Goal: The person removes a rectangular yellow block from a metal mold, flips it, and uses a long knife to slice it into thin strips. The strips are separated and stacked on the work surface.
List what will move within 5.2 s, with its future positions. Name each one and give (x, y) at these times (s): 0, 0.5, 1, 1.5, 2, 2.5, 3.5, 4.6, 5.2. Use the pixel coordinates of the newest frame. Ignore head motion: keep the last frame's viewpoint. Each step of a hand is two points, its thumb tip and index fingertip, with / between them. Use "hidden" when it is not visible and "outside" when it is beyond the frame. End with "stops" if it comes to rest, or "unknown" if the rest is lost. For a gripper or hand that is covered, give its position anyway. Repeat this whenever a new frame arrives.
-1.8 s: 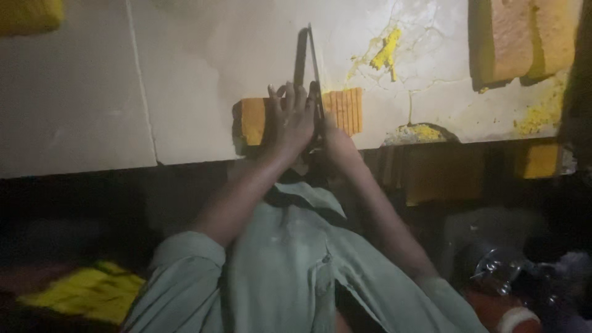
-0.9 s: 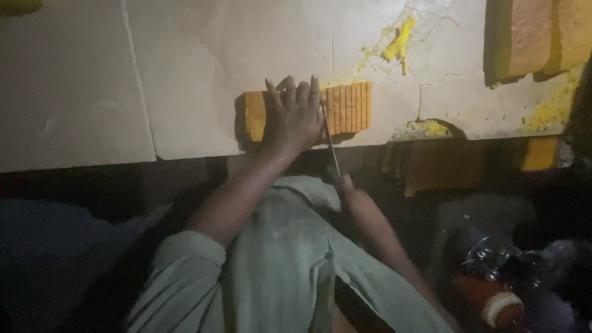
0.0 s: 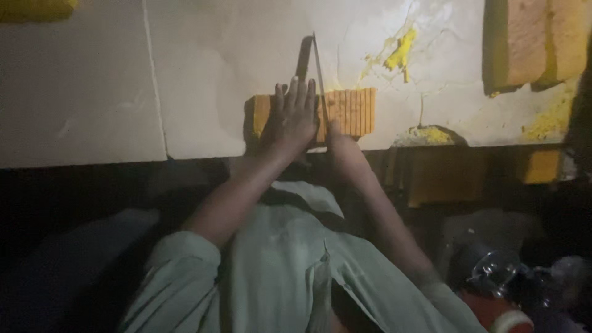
long knife: (322, 88) (318, 116) (326, 157) (315, 123) (304, 73) (305, 92) (307, 140) (288, 73) (285, 73)
left hand: (315, 110)/(310, 82) (315, 115)/(307, 84) (313, 116)/(304, 85) (311, 113)/(301, 82) (303, 106)/(300, 73) (304, 102)/(297, 71) (294, 113)/(288, 82) (275, 108)/(280, 77) (282, 107)/(279, 76)
right hand: (316, 151)/(322, 131) (327, 165)/(325, 158) (330, 194)/(330, 176) (319, 165)/(321, 159) (300, 149)/(315, 129) (305, 143)/(312, 131) (306, 181)/(315, 165) (303, 125)/(297, 139) (293, 119)/(290, 135)

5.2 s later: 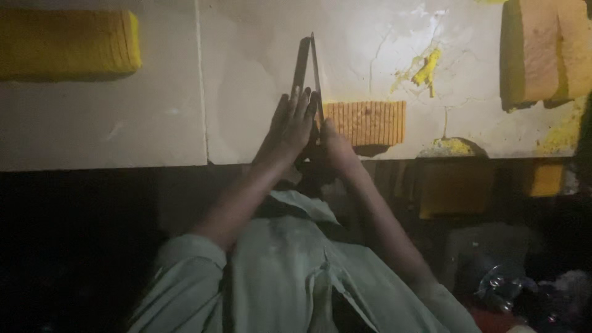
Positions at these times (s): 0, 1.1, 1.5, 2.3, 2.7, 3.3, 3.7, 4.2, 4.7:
long knife: (318, 87) (315, 117) (320, 162) (307, 130) (305, 128) (328, 91) (411, 126) (398, 71) outside
yellow cake loaf: (353, 124) (351, 125) (351, 126) (351, 125) (351, 125) (349, 124) (349, 124) (343, 126) (226, 13)
yellow cake end slice: hidden hidden hidden hidden hidden (283, 118) (187, 82) hidden hidden
left hand: (315, 118)/(314, 90) (308, 123)/(304, 92) (305, 124)/(301, 95) (301, 126)/(295, 93) (296, 125)/(290, 96) (276, 119)/(269, 92) (218, 58)/(189, 54) (325, 151)/(306, 110) (195, 29)/outside
right hand: (326, 130)/(318, 145) (322, 157)/(311, 168) (321, 183)/(322, 197) (312, 166)/(305, 185) (296, 195)/(305, 175) (331, 158)/(327, 162) (402, 181)/(416, 160) (396, 126)/(399, 120) (284, 31)/(294, 24)

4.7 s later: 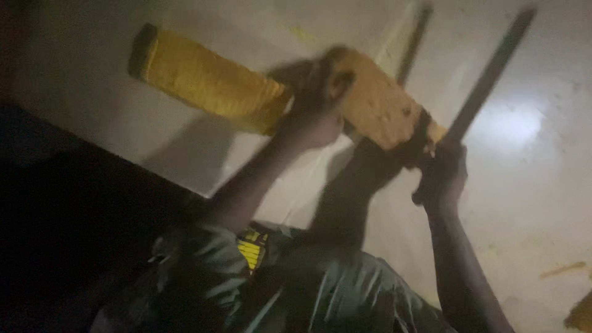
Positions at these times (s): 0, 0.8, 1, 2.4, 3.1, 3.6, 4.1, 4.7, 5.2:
long knife: (481, 91) (424, 189) (467, 274) (574, 265) (445, 273) (469, 254) (438, 255) (440, 256) (426, 295)
yellow cake loaf: (381, 104) (254, 94) stops
yellow cake loaf: (583, 319) (583, 319) (583, 319) (525, 294) (433, 294) (423, 285) (431, 293) (425, 283) (425, 284)
left hand: (344, 109)/(351, 80) (326, 193)/(318, 167) (379, 256)/(387, 232) (489, 245)/(494, 221) (434, 295)/(471, 267) (448, 280)/(465, 259) (448, 290)/(467, 271) (441, 272)/(458, 252) (449, 282)/(460, 259)
right hand: (425, 154)/(439, 152) (411, 242)/(417, 231) (438, 319)/(450, 307) (519, 296)/(528, 286) (408, 311)/(429, 302) (426, 294)/(448, 285) (404, 291)/(416, 288) (402, 300)/(420, 290) (409, 330)/(416, 316)

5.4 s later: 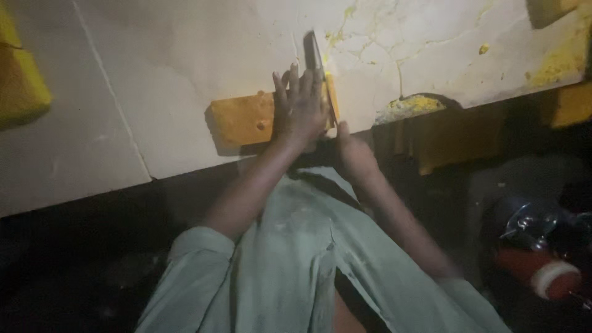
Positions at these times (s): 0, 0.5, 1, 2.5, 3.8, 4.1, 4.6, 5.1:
long knife: (327, 85) (337, 136) (326, 113) (329, 135) (324, 143) (302, 82) (309, 119) (313, 139)
left hand: (325, 99)/(312, 66) (321, 103)/(310, 71) (316, 101)/(305, 70) (307, 104)/(294, 75) (299, 102)/(287, 71) (295, 103)/(282, 70) (294, 105)/(280, 73) (288, 104)/(275, 71)
right hand: (341, 152)/(345, 133) (346, 191)/(353, 168) (337, 171)/(344, 146) (341, 177)/(342, 175) (324, 187)/(334, 176) (318, 128)/(315, 140) (324, 156)/(327, 168) (312, 189)/(322, 174)

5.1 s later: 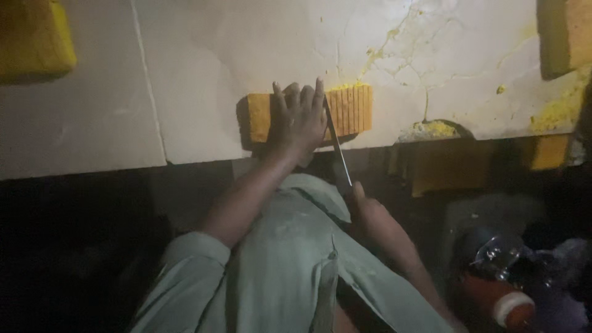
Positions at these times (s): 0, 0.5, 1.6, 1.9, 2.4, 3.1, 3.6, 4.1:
long knife: (339, 148) (320, 83) (315, 85) (327, 148) (311, 90) (313, 125) (295, 67) (301, 90)
left hand: (323, 111)/(316, 77) (314, 111)/(310, 77) (306, 110)/(305, 77) (310, 113)/(302, 84) (304, 110)/(300, 77) (303, 110)/(293, 80) (296, 105)/(290, 72) (296, 98)/(287, 64)
right hand: (333, 196)/(341, 183) (321, 149)/(325, 136) (329, 131)/(316, 139) (317, 191)/(326, 174) (319, 140)/(312, 144) (316, 178)/(322, 155) (289, 135)/(306, 116) (301, 159)/(312, 127)

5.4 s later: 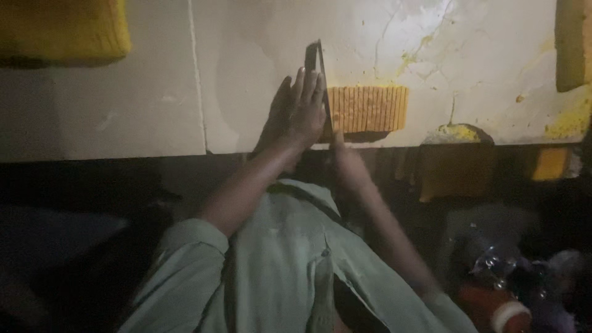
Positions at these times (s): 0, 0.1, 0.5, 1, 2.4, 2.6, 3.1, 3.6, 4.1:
long knife: (327, 97) (325, 71) (324, 125) (329, 147) (310, 107) (305, 65) (308, 95) (307, 141) (337, 79)
left hand: (324, 100)/(318, 70) (319, 100)/(318, 71) (319, 105)/(314, 72) (315, 106)/(308, 74) (305, 106)/(298, 71) (299, 108)/(299, 70) (300, 108)/(293, 74) (295, 108)/(289, 76) (276, 93)/(263, 74)
right hand: (337, 135)/(327, 151) (337, 116)/(325, 134) (323, 186)/(333, 163) (318, 186)/(329, 184) (317, 149)/(315, 157) (297, 127)/(309, 116) (303, 157)/(315, 132) (294, 204)/(305, 178) (336, 148)/(338, 139)

